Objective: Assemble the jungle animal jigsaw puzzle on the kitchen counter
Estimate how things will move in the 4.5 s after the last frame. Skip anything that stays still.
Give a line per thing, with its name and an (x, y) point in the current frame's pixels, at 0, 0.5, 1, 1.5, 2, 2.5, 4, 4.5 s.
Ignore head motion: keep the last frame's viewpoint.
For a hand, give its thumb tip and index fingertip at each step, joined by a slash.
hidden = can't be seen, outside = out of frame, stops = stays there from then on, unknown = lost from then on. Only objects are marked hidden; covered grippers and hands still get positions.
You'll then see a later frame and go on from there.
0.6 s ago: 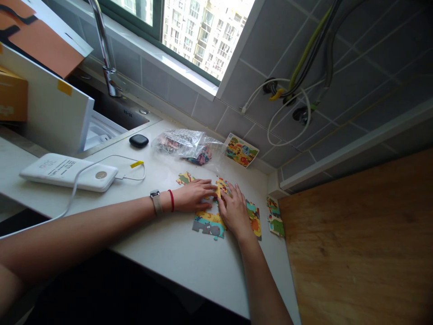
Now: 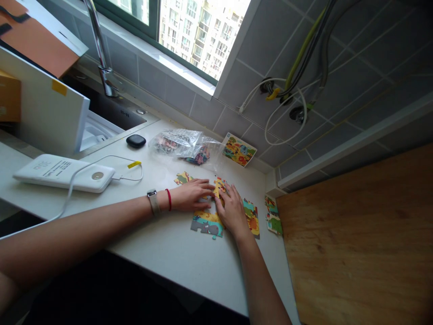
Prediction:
hippo puzzle section: (207, 224) (207, 224) (207, 224) (207, 224) (207, 224) (207, 224) (216, 224) (212, 234)
teal puzzle piece with orange plant: hidden hidden hidden hidden hidden (251, 193) (214, 175) (216, 196)
left hand: (209, 207)/(216, 199) (213, 203)/(216, 199) (206, 182)/(210, 195) (208, 182)/(203, 198) (213, 183)/(207, 200) (213, 185)/(211, 198) (212, 171)/(205, 183) (216, 195)/(207, 205)
right hand: (217, 198)/(215, 191) (251, 190)/(246, 190) (245, 192)/(237, 194) (275, 193)/(270, 192) (267, 203)/(268, 199) (246, 194)/(250, 183) (219, 219)/(221, 213) (212, 215)/(215, 221)

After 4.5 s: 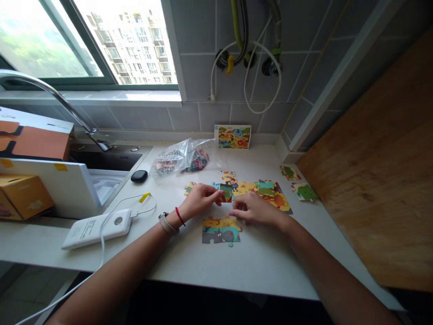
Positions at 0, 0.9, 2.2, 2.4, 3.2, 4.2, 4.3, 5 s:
teal puzzle piece with orange plant: (225, 192) (227, 201) (214, 207) (215, 207) (215, 207) (211, 198) (212, 197) (214, 202)
green treetop puzzle piece: (306, 192) (306, 192) (306, 192) (306, 192) (306, 192) (301, 183) (299, 191) (302, 190)
left hand: (224, 192)/(222, 204) (225, 201)/(214, 210) (212, 188)/(214, 187) (212, 187)/(214, 186) (187, 162)/(194, 168) (220, 209)/(223, 187) (221, 206)/(223, 188) (219, 193)/(221, 188)
right hand: (230, 212)/(235, 216) (233, 205)/(229, 197) (219, 215)/(216, 209) (234, 193)/(229, 191) (256, 176)/(252, 173) (293, 181)/(296, 176) (292, 191)/(295, 183) (295, 188)/(296, 183)

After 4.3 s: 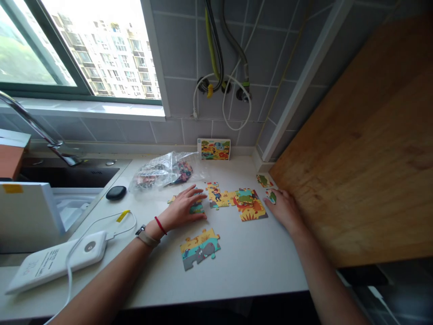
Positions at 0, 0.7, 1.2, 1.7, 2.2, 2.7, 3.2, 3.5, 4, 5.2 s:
teal puzzle piece with orange plant: (196, 209) (199, 214) (199, 214) (199, 214) (197, 214) (196, 215) (192, 225) stops
green crocodile puzzle piece: (246, 196) (246, 196) (245, 196) (243, 196) (213, 213) (209, 212) (207, 221) (206, 222) (206, 222) (210, 221)
left hand: (206, 217)/(207, 198) (204, 204)/(205, 199) (202, 204)/(203, 199) (196, 208)/(196, 203) (197, 209)/(199, 204) (196, 209)/(198, 205) (199, 216)/(195, 209) (199, 214)/(195, 204) (195, 200)/(198, 195) (203, 230)/(202, 213)
right hand: (267, 197)/(268, 189) (269, 193)/(269, 190) (243, 203)/(244, 191) (246, 201)/(246, 192) (216, 220)/(212, 213) (212, 221)/(208, 214) (209, 230)/(203, 224) (218, 208)/(214, 211) (233, 194)/(232, 202) (216, 230)/(215, 214)

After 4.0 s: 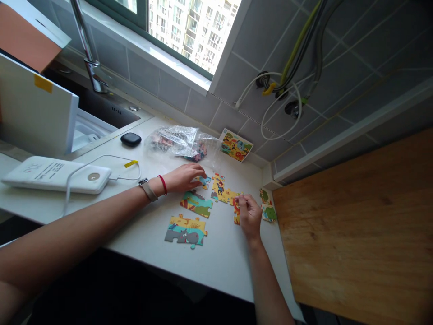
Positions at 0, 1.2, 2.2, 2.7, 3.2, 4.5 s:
teal puzzle piece with orange plant: (189, 202) (192, 205) (201, 205) stops
green crocodile puzzle piece: (204, 208) (207, 209) (215, 209) (215, 209) (215, 208) (211, 208)
left hand: (201, 183)/(206, 180) (197, 213)/(202, 198) (208, 212)/(205, 198) (208, 212)/(206, 198) (208, 210)/(210, 197) (203, 215)/(205, 201)
right hand: (241, 196)/(235, 202) (209, 220)/(214, 205) (218, 218)/(221, 206) (218, 218)/(220, 205) (217, 220)/(220, 203) (213, 217)/(211, 206)

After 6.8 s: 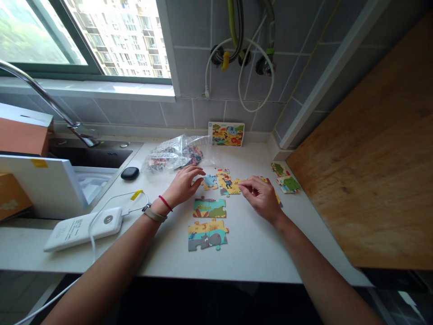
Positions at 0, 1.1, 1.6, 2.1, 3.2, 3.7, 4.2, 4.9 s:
green treetop puzzle piece: (290, 184) (290, 184) (290, 184) hidden (282, 165) (280, 179) (280, 168) (269, 171)
left hand: (202, 177)/(206, 177) (207, 188)/(209, 180) (194, 173)/(199, 166) (203, 177)/(205, 175) (204, 179)/(206, 180) (205, 180)/(207, 182) stops
right hand: (240, 186)/(237, 187) (238, 188)/(235, 191) (238, 188)/(235, 191) (267, 172)/(265, 169) (279, 167)/(288, 162) (279, 184)/(284, 176) (284, 172)/(294, 168) (279, 182)/(286, 173)

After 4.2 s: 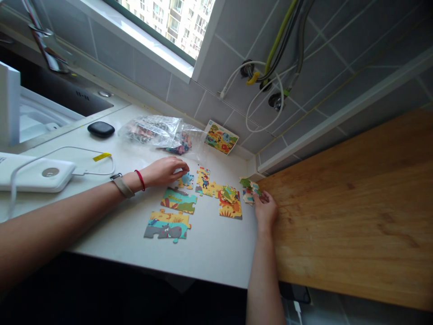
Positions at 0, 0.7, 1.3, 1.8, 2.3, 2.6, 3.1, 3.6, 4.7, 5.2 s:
green treetop puzzle piece: (254, 187) (245, 186) (245, 186) (245, 186) (245, 186) (245, 186) hidden hidden hidden hidden
cream, teal and red puzzle piece: (249, 196) (252, 197) (226, 194) (209, 196) (246, 179) (232, 181) (237, 181) (254, 187) (225, 188) (224, 188)
green and yellow leafy puzzle piece: (229, 194) (229, 194) (229, 194) (229, 194) (229, 194) (230, 193) (234, 192) (248, 193) (248, 187) (248, 187)
left hand: (187, 172)/(188, 175) (187, 173)/(188, 177) (189, 176)/(190, 178) (191, 183)/(192, 185) (191, 183)/(193, 185) (191, 183)/(193, 185) (191, 182)/(192, 184) (188, 175)/(192, 175) (186, 186)/(195, 172) (187, 179)/(198, 172)
right hand: (254, 191)/(262, 191) (246, 198)/(254, 193) (232, 193)/(230, 190) (217, 200)/(212, 193) (233, 191)/(246, 178) (222, 196)/(232, 181) (228, 194)/(237, 181) (243, 192)/(252, 185) (230, 189)/(233, 189) (226, 189)/(231, 182)

